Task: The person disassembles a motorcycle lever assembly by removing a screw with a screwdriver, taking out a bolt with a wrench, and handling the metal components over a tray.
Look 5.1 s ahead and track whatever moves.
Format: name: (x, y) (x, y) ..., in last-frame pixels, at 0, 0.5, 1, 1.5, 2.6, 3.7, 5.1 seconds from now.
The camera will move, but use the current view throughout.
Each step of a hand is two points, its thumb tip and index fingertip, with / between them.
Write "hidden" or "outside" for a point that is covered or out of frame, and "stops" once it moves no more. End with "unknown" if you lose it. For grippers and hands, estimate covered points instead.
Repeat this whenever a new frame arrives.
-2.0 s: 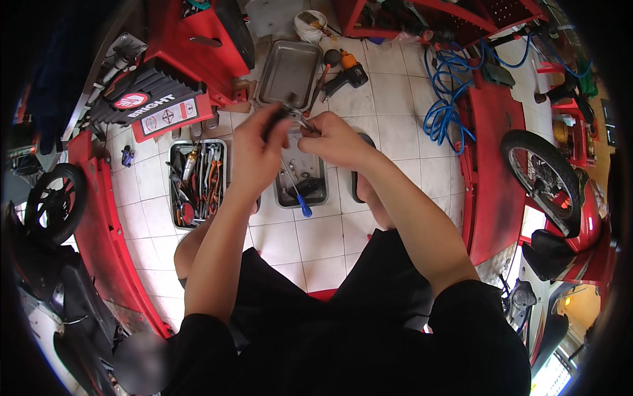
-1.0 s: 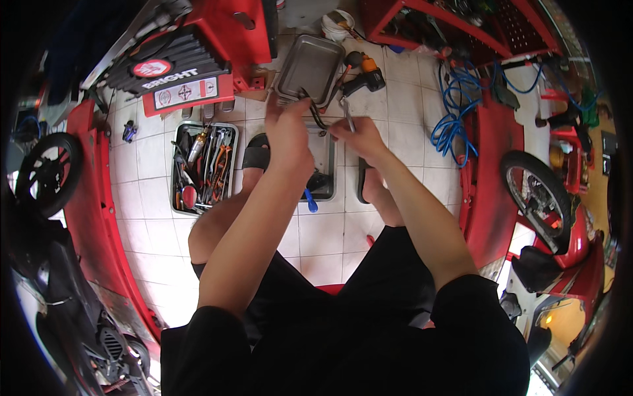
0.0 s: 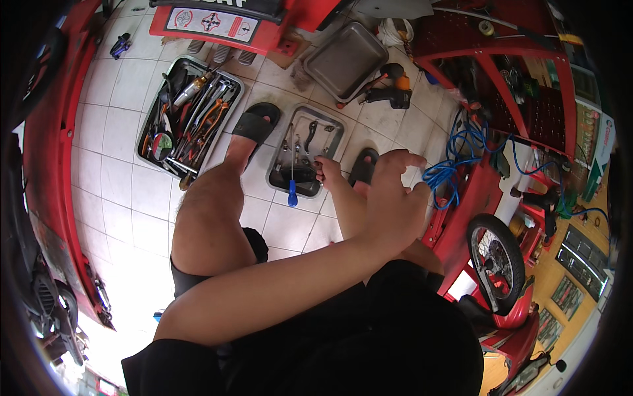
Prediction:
small silver wrench: (344, 174) (330, 185) (312, 165) (319, 174) (326, 156) hidden (322, 148)
left hand: (421, 188)/(423, 162) (432, 191)/(431, 174) (433, 187)/(432, 175) (435, 186)/(435, 173) (434, 184)/(427, 164) (429, 193)/(427, 178) (425, 199)/(425, 186)
right hand: (319, 157)/(318, 159) (327, 179)/(327, 179) (311, 160)/(310, 156) (316, 173)/(317, 169) (318, 164)/(319, 153) (309, 170)/(311, 164) (315, 173)/(316, 165)

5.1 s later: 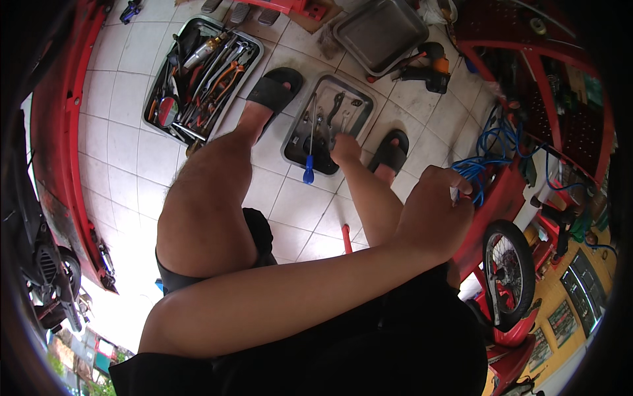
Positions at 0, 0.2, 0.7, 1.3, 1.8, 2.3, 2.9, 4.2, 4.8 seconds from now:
left hand: (461, 205)/(462, 189) (462, 202)/(462, 193) (465, 205)/(462, 191) (467, 206)/(461, 191) (470, 204)/(467, 197) (467, 206)/(465, 197) (465, 210)/(465, 201) (409, 109)/(407, 95) (391, 65)/(389, 48)
right hand: (335, 149)/(337, 141) (339, 148)/(340, 140) (339, 151)/(342, 145) (338, 120)/(344, 118) (320, 129)/(328, 130) (321, 128)/(333, 128) (311, 135)/(310, 134) (408, 169)/(425, 160) (396, 137)/(414, 126)

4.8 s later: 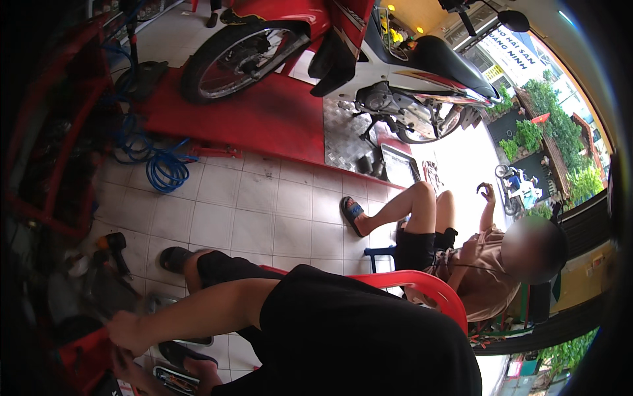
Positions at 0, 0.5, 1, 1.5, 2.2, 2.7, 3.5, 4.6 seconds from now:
left hand: (121, 348)/(116, 343) (115, 361)/(111, 351) (116, 356)/(114, 344) (119, 349)/(114, 342) stops
right hand: (140, 354)/(131, 341) (126, 336)/(119, 329) (117, 339)/(106, 329) (116, 322)/(106, 314) (122, 332)/(108, 327) (121, 332)/(106, 330) (110, 328)/(99, 323) (122, 338)/(101, 329)

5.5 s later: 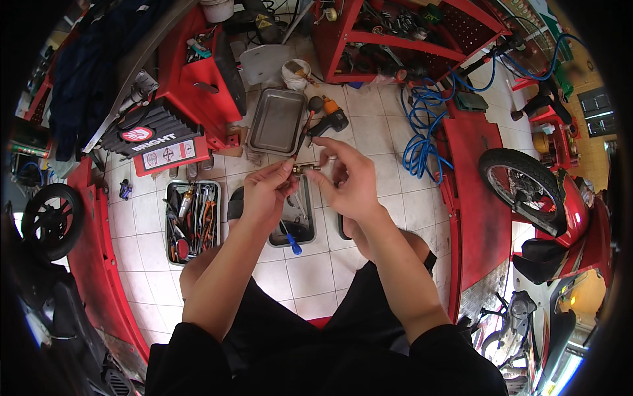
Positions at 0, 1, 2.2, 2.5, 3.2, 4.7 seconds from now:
metal pivot bolt with sleeve: (304, 167) (306, 172) (313, 169) (306, 167) (307, 175) (302, 220)
left hand: (289, 164)/(296, 163) (292, 164)/(297, 165) (284, 154)/(300, 177) (291, 161)/(289, 185) (296, 163)/(291, 187) (338, 219)/(331, 215)
right hand: (318, 169)/(324, 140) (315, 172)/(320, 145) (325, 152)/(323, 146) (317, 157)/(316, 157) (309, 178)/(320, 178) (307, 196)/(314, 212)

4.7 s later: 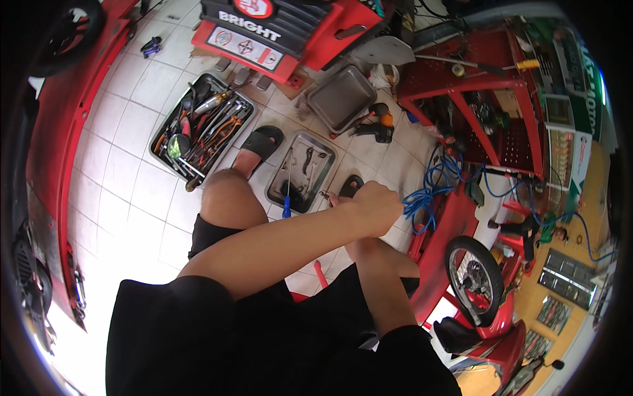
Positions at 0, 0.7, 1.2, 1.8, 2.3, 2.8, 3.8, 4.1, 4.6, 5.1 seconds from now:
black curved motorcycle lever: (307, 160) (307, 160) (307, 160) (307, 160) (307, 160) (307, 160) (387, 159) (388, 164) (400, 166) (391, 184)
metal pivot bolt with sleeve: (326, 197) (354, 177) (383, 157) (346, 130) (349, 134) (346, 126) (369, 127) (373, 130) (370, 145) (365, 175)
left hand: (385, 221)/(380, 214) (362, 188)/(360, 179) (395, 136)/(391, 140) (351, 107)/(354, 110) (353, 114)/(356, 113) (340, 107)/(354, 109) (376, 129)/(376, 121) (380, 139)/(377, 127) (378, 144)/(376, 135) (366, 179)/(376, 172)
right hand: (346, 181)/(341, 197) (348, 170)/(336, 179) (397, 159)/(374, 169) (336, 185)/(329, 190) (298, 192)/(300, 193) (293, 185)/(297, 184) (376, 178)/(369, 169) (383, 187)/(380, 171) (395, 182)/(390, 165) (394, 188)/(390, 177)

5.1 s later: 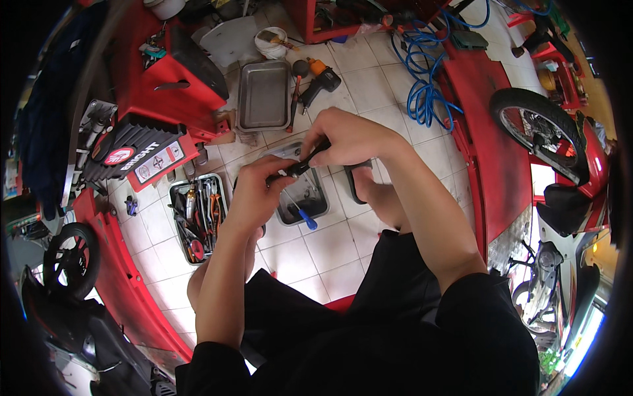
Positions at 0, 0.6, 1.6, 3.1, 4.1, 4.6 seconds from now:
black curved motorcycle lever: (309, 158) (296, 165) (192, 154) (213, 150) (227, 151) (226, 150)
metal pivot bolt with sleeve: (282, 174) hidden (218, 158) (244, 149) hidden hidden
small metal fitting: (290, 153) (290, 153) (290, 153) (276, 144) (275, 138) (272, 137)
left hand: (286, 176)/(291, 158) (310, 191)/(312, 175) (209, 144)/(209, 138) (235, 147)/(236, 140) (250, 145)/(255, 146) (248, 145)/(255, 143)
right hand: (315, 159)/(307, 150) (278, 158)/(271, 146) (304, 172)/(307, 169) (272, 152)/(270, 134) (269, 131)/(276, 133) (268, 141)/(263, 132)

